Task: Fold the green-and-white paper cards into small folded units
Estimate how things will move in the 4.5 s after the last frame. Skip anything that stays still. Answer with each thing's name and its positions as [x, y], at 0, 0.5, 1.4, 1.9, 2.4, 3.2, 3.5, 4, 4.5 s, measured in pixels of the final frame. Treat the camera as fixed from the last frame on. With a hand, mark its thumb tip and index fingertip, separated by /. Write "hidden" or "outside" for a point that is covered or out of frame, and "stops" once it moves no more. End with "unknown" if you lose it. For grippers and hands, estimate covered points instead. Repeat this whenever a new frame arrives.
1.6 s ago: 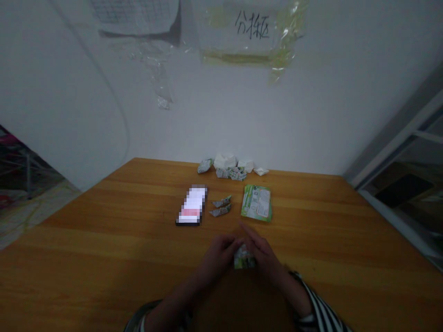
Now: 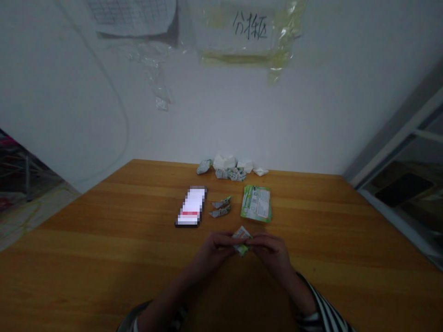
small folded green-and-white paper: [242, 241] [243, 239] [241, 236] [241, 246] [241, 252] [239, 243] [237, 238] [244, 237] [245, 233]
left hand: [242, 249]/[248, 243] [240, 234]/[245, 231] [236, 231]/[242, 238] [241, 234]/[243, 243] [242, 237]/[243, 245] [243, 237]/[245, 245] [235, 231]/[236, 229] [240, 241]/[241, 242] [240, 238]/[241, 239]
right hand: [250, 247]/[248, 244] [251, 238]/[252, 245] [248, 237]/[246, 229] [247, 241]/[244, 232] [243, 243]/[243, 227] [239, 261]/[236, 230] [252, 243]/[244, 232] [249, 239]/[250, 240] [250, 238]/[252, 240]

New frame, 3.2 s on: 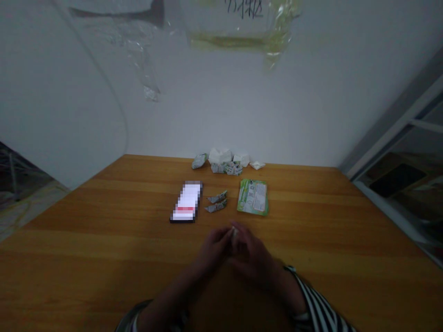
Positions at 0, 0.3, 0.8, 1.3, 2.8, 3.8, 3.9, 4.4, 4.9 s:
small folded green-and-white paper: [235, 237] [233, 233] [239, 231] [240, 227] [243, 239] [243, 232] [242, 232] [238, 234] [240, 239]
left hand: [238, 231]/[241, 239] [230, 225]/[232, 223] [235, 235]/[237, 236] [236, 232]/[237, 233] [235, 236]/[234, 243] [241, 234]/[252, 237] [241, 234]/[251, 237] [236, 243]/[244, 233] [239, 235]/[238, 225]
right hand: [235, 255]/[232, 225] [248, 237]/[239, 227] [245, 233]/[246, 234] [246, 232]/[248, 234] [243, 234]/[242, 234] [245, 228]/[241, 219] [245, 228]/[240, 220] [241, 241]/[234, 222] [247, 236]/[238, 232]

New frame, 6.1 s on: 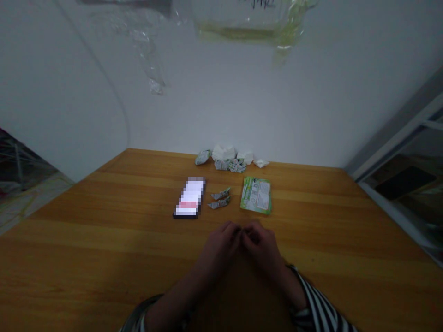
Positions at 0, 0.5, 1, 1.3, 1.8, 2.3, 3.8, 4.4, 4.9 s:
left hand: [240, 236]/[243, 236] [240, 237]/[241, 235] [240, 236]/[243, 233] [235, 233]/[240, 231] [240, 232]/[243, 232] [240, 235]/[243, 233] [233, 241]/[237, 245] [229, 237]/[232, 239] [234, 238]/[239, 240]

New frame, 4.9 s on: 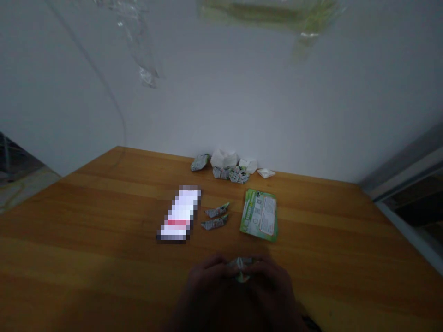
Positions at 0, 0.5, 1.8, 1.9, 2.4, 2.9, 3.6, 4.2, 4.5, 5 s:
small folded green-and-white paper: [241, 268] [244, 270] [223, 239] [224, 239] [223, 241] [222, 239] [223, 235] [223, 241] stops
green-and-white printed paper card: [260, 214] [260, 214] [260, 214] [260, 214] [258, 214] [258, 215] [265, 219] [237, 263] [245, 273] [243, 277]
left hand: [231, 279]/[237, 281] [234, 275]/[238, 278] [216, 248]/[213, 224] [218, 250]/[216, 226] [217, 251]/[218, 229] [220, 254]/[222, 233] [224, 252]/[227, 235] [231, 253]/[239, 258] [236, 272]/[246, 267] [238, 265]/[247, 272]
right hand: [251, 283]/[243, 276] [252, 278]/[249, 283] [267, 238]/[266, 225] [264, 238]/[264, 222] [263, 239]/[263, 224] [261, 244]/[262, 226] [279, 243]/[272, 234] [261, 271]/[259, 277] [261, 265]/[262, 272] [263, 270]/[264, 277]

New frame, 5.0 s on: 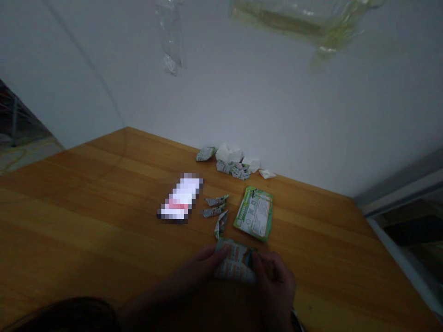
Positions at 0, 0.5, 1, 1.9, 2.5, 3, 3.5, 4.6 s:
green-and-white printed paper card: [234, 262] [234, 261] [238, 260] [237, 266] [236, 286] [233, 268] [241, 263] [232, 262]
left hand: [232, 247]/[238, 257] [232, 248]/[238, 256] [230, 247]/[239, 252] [230, 251]/[239, 257] [237, 263]/[241, 270] [232, 246]/[233, 250] [241, 257]/[244, 267] [233, 249]/[235, 243]
right hand: [253, 257]/[253, 263] [255, 259]/[253, 263] [255, 253]/[252, 254] [254, 256]/[250, 253] [246, 266]/[244, 281] [247, 261]/[239, 273] [255, 257]/[246, 265] [246, 257]/[238, 266]

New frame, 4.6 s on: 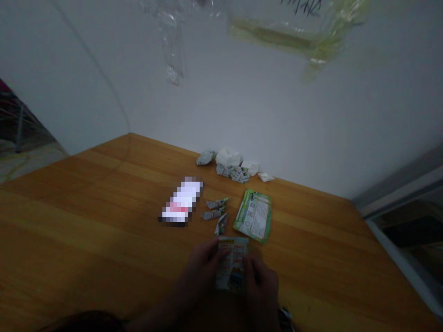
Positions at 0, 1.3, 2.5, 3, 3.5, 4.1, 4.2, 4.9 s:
green-and-white printed paper card: [232, 263] [237, 257] [236, 251] [234, 257] [236, 258] [236, 262] [236, 262] [234, 259]
left hand: [233, 250]/[235, 245] [235, 258]/[243, 264] [230, 244]/[237, 253] [226, 245]/[225, 267] [230, 252]/[227, 273] [231, 251]/[226, 277] [232, 251]/[227, 278] [235, 252]/[235, 243]
right hand: [245, 257]/[237, 267] [245, 256]/[242, 266] [240, 262]/[237, 266] [238, 262]/[233, 259] [241, 261]/[234, 272] [243, 265]/[234, 272] [243, 266]/[234, 272] [240, 262]/[233, 265]

